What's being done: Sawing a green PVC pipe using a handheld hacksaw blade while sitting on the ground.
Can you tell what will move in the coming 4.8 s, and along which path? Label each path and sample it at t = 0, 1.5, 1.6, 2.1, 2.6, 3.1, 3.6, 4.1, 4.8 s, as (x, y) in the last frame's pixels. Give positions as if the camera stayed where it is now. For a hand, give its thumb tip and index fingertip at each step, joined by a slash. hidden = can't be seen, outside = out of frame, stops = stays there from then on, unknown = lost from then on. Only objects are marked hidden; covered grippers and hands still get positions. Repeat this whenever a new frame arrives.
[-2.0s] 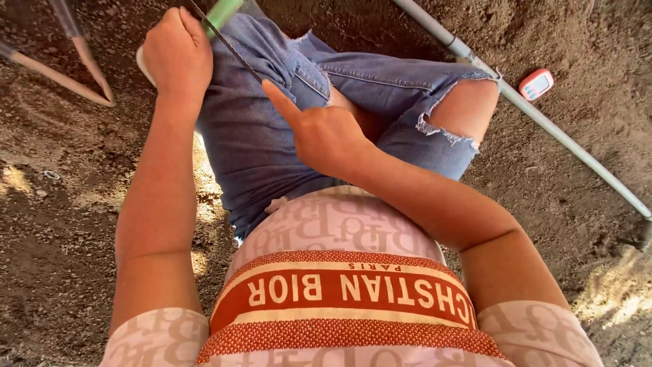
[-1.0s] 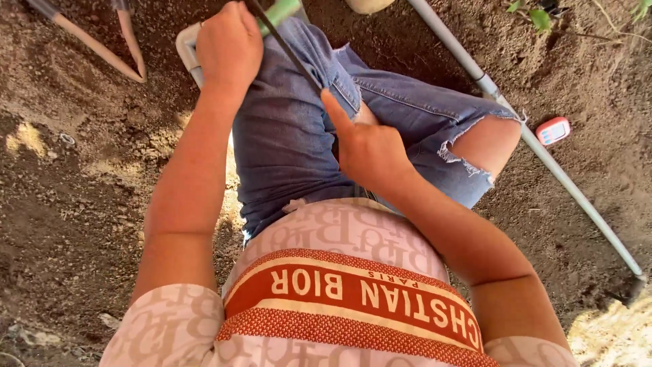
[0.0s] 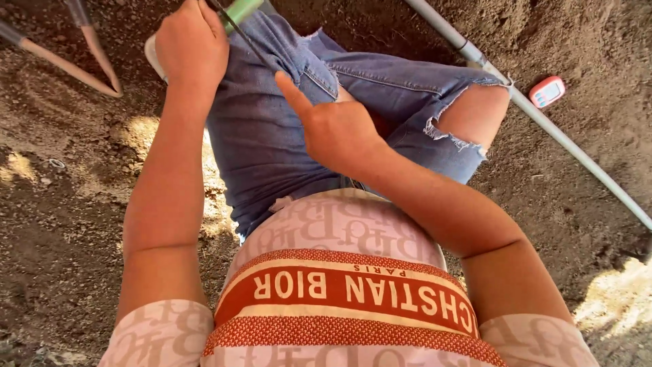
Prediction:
short green PVC pipe: (236, 13) (245, 21) (246, 27) (253, 45) (246, 38) (244, 39) (237, 29) outside (248, 12)
hacksaw blade with black grip: (242, 36) (241, 45) (243, 49) (231, 35) (240, 48) (238, 43) (243, 29) (266, 22) (283, 41)
left hand: (202, 4)/(200, 18) (215, 19)/(213, 42) (206, 18)/(214, 50) (218, 33)/(219, 68) (211, 33)/(214, 62) (233, 58)/(232, 52) (231, 50)/(224, 28) (220, 6)/(225, 17) outside/(223, 32)
right hand: (315, 123)/(288, 72) (310, 132)/(286, 89) (312, 128)/(281, 93) (305, 117)/(274, 76) (309, 121)/(279, 81) (314, 122)/(294, 79) (317, 121)/(306, 76) (326, 123)/(327, 80) (347, 128)/(332, 105)

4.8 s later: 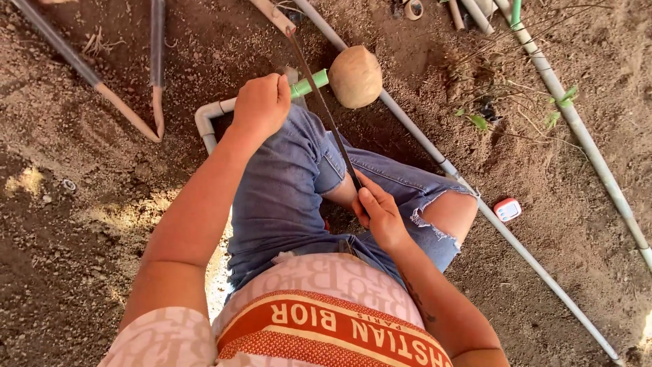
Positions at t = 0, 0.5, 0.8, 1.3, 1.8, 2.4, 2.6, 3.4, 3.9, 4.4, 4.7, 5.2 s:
short green PVC pipe: (303, 88) (302, 86) (299, 87) (287, 84) (293, 86) (292, 96) (293, 98) (295, 97) (293, 92) (297, 99) stops
hacksaw blade with black grip: (328, 115) (319, 127) (315, 121) (316, 118) (313, 113) (317, 126) (313, 125) (290, 97) (288, 96) (284, 92) (294, 107) (297, 112)
left hand: (284, 74)/(278, 96) (278, 81)/(272, 101) (279, 88)/(276, 99) (266, 80)/(262, 91) (272, 77)/(264, 89) (268, 89)/(265, 101) (270, 92)/(266, 104) (273, 93)/(267, 100) (271, 88)/(264, 98) (275, 91)/(266, 102) (274, 91)/(266, 100) (275, 91)/(266, 107)
right hand: (365, 189)/(354, 169) (360, 199)/(356, 165) (353, 201)/(348, 164) (354, 201)/(349, 162) (350, 198)/(347, 159) (364, 201)/(355, 165) (362, 201)/(354, 168) (330, 174)/(319, 131) (331, 174)/(317, 131) (324, 166)/(311, 124) (339, 185)/(327, 144) (345, 189)/(327, 151)

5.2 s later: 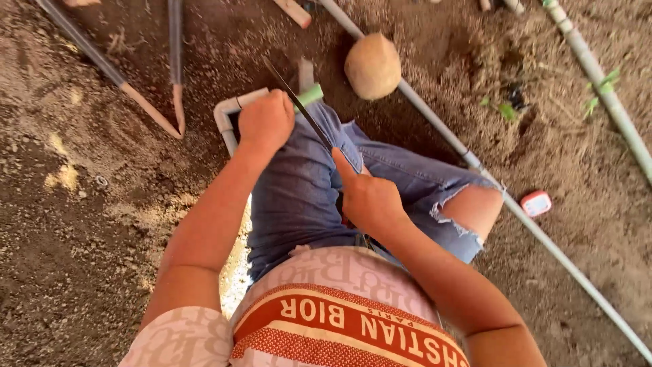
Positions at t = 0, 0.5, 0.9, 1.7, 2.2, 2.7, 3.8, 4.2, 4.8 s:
hacksaw blade with black grip: (304, 112) (305, 120) (307, 127) (306, 113) (310, 119) (309, 121) (297, 110) (299, 105) (289, 101)
left hand: (285, 93)/(277, 110) (282, 99)/(277, 118) (281, 104)/(273, 122) (282, 92)/(274, 108) (286, 95)/(277, 110) (286, 100)/(282, 122) (284, 105)/(283, 109) stops

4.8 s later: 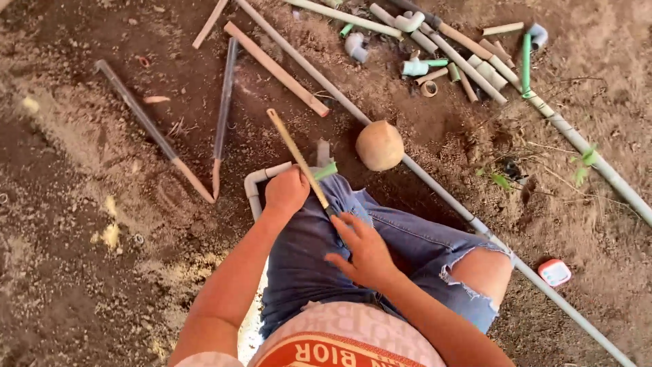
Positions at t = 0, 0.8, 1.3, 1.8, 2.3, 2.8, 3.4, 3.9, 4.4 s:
short green PVC pipe: (321, 173) (319, 174) (325, 175) (315, 171) (288, 194) (246, 206) (321, 184) (328, 181) (326, 177)
hacksaw blade with black grip: (306, 171) (317, 177) (317, 173) (312, 176) (376, 206) (384, 194) (357, 179) (329, 176) (324, 177)
left hand: (297, 170)/(298, 174) (302, 169)/(299, 171) (304, 170)/(302, 180) (296, 168)/(296, 182) (282, 198)/(283, 212) (247, 219)/(244, 218) (306, 183)/(301, 191) (316, 195)/(310, 184) (316, 190)/(308, 186)
right hand: (325, 255)/(332, 215) (352, 241)/(346, 219) (355, 230)/(344, 201) (356, 240)/(343, 207) (405, 273)/(404, 242) (412, 264)/(412, 233) (390, 243)/(388, 211) (370, 243)/(362, 212) (371, 243)/(355, 210)

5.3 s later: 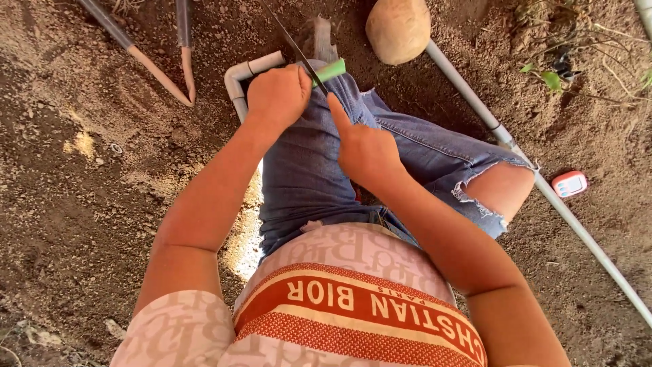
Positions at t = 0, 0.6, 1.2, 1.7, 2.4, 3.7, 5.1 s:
short green PVC pipe: (324, 73) (326, 81) (323, 79) (326, 81) (326, 75) (312, 75) (297, 198)
hacksaw blade with black grip: (304, 59) (308, 72) (316, 85) (318, 85) (310, 67) (312, 87) (316, 75)
left hand: (300, 73)/(291, 88) (298, 77)/(293, 95) (295, 75)/(295, 98) (298, 73)/(295, 101) (293, 68)/(292, 96) (284, 68)/(282, 99) (192, 146)/(170, 167)
right hand: (351, 147)/(337, 101) (354, 146)/(333, 106) (361, 163)/(346, 123) (366, 158)/(348, 119) (356, 138)/(338, 102) (360, 164)/(346, 127) (355, 151)/(347, 111)

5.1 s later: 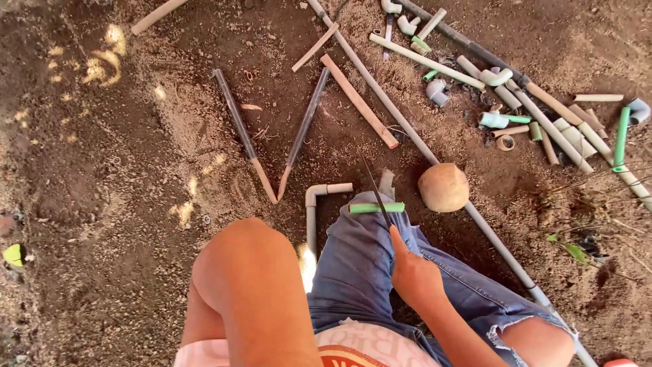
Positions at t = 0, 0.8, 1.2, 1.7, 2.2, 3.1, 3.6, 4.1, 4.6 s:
short green PVC pipe: (377, 208) (383, 208) (381, 203) (383, 202) (383, 208) (383, 196) stops
hacksaw blade with black grip: (379, 199) (379, 211) (373, 200) (373, 199) (374, 200) (377, 198) (375, 197) (370, 194) (369, 187)
left hand: (339, 181)/(338, 179) (378, 197)/(373, 188) (368, 207)/(362, 202) (363, 196)/(356, 208) (361, 194)/(356, 208) (368, 190)/(360, 199) (366, 190)/(358, 207) stops
right hand: (402, 262)/(399, 228) (398, 261)/(394, 228) (394, 256)/(391, 225) (393, 252)/(389, 222) (387, 257)/(385, 226) (399, 263)/(399, 229) (400, 258)/(393, 224) (394, 248)/(387, 217) (393, 247)/(388, 216)

